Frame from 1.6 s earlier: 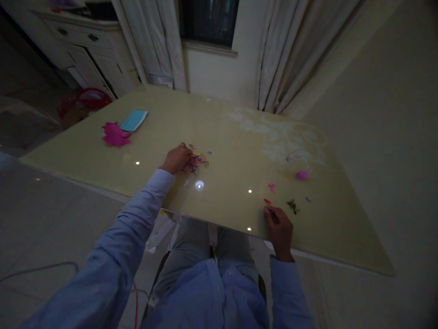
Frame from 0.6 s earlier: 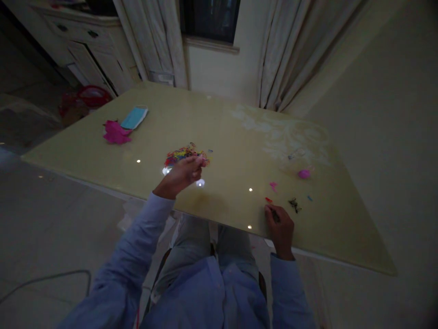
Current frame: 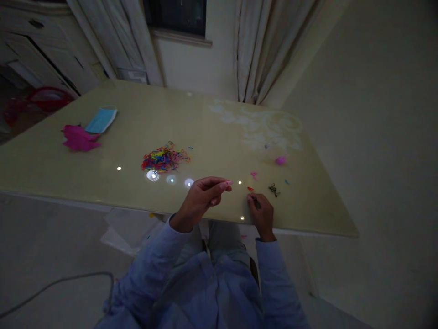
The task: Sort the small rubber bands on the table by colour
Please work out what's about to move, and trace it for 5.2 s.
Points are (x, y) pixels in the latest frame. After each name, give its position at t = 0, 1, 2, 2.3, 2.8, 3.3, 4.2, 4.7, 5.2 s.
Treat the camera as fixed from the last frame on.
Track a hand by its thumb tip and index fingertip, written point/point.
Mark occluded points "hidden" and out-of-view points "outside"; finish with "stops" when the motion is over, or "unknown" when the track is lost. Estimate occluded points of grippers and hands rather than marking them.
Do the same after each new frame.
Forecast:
pink rubber bands: (229, 185) (254, 173) stops
yellow rubber bands: hidden hidden hidden hidden hidden hidden (192, 154) (197, 154) (226, 173)
left hand: (228, 185)/(229, 184) (250, 171)/(251, 171) (203, 190)/(205, 189) stops
right hand: (250, 197)/(248, 196) (266, 203)/(263, 201) (237, 186)/(236, 184) (194, 167)/(191, 162) (191, 161)/(191, 162) (190, 162)/(191, 162) (195, 155)/(193, 155) (198, 154)/(198, 159) (226, 177)/(226, 179)

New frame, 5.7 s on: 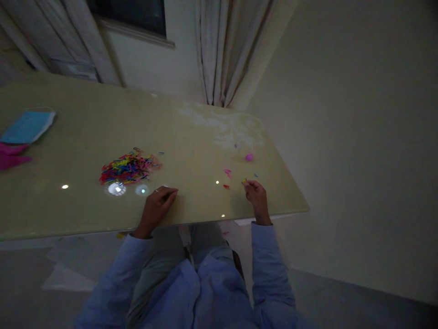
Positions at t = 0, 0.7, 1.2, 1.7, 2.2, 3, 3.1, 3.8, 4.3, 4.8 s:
yellow rubber bands: (244, 183) (230, 183) (222, 179) (214, 176) stops
left hand: (176, 193)/(178, 192) (174, 192)/(175, 191) (175, 192)/(176, 192) (175, 192)/(177, 191) (139, 179)/(143, 175) (117, 174)/(116, 175) (110, 176)/(110, 176) (118, 171)/(121, 169) (122, 171)/(125, 167) (120, 167)/(124, 165)
right hand: (245, 184)/(245, 186) (232, 183)/(230, 185) (215, 176)/(212, 178) (203, 191)/(199, 189) (197, 197)/(193, 197) stops

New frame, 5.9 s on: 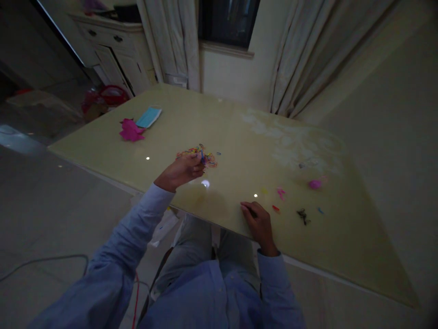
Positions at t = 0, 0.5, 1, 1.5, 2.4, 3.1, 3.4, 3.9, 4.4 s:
blue rubber bands: (203, 158) (238, 169) (291, 185) (324, 195) (322, 208) (319, 206) stops
left hand: (204, 155)/(203, 160) (237, 167)/(237, 168) (287, 183)/(290, 183) (324, 190)/(327, 196) (314, 203)/(320, 209) (303, 194)/(312, 197) (293, 194)/(297, 192) (214, 192)/(220, 196) (216, 197)/(223, 199)
right hand: (244, 207)/(240, 205) (243, 208)/(239, 206) (239, 210)/(237, 212) (236, 212)/(235, 209) (234, 213)/(232, 202) (236, 215)/(235, 216) (239, 213)/(235, 214) (243, 207)/(239, 205) (224, 164)/(223, 157)

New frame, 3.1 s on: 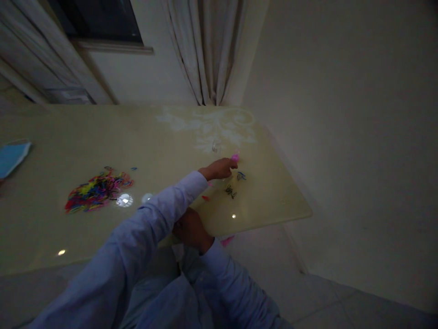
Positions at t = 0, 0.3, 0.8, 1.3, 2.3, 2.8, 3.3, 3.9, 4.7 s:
blue rubber bands: hidden hidden hidden hidden hidden hidden (82, 192) (210, 177) (245, 181)
left hand: (228, 172)/(236, 170) (207, 179)/(213, 175) (133, 216)/(142, 217) (139, 219)/(148, 218) (137, 219)/(146, 217) (136, 219)/(145, 218) (135, 219)/(145, 217) (130, 218)/(141, 217) (130, 218)/(141, 216)
right hand: (171, 225)/(170, 226) (172, 221)/(170, 224) (169, 214)/(167, 214) (142, 178)/(140, 170) (134, 181)/(133, 182) (134, 178)/(137, 179) (110, 186)/(122, 188) (215, 178)/(218, 176) (246, 177)/(248, 176)

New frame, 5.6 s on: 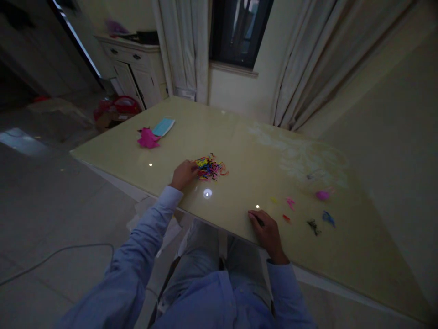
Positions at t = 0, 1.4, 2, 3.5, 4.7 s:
blue rubber bands: hidden hidden hidden (259, 194) (325, 215)
left hand: (198, 170)/(198, 170) (198, 167)/(198, 168) (203, 166)/(204, 166) (261, 196)/(256, 202) (319, 209)/(318, 212)

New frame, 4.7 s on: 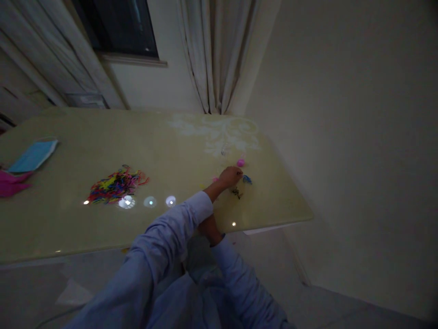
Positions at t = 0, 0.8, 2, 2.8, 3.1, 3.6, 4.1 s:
left hand: (241, 175)/(242, 177) (150, 217)/(153, 221) stops

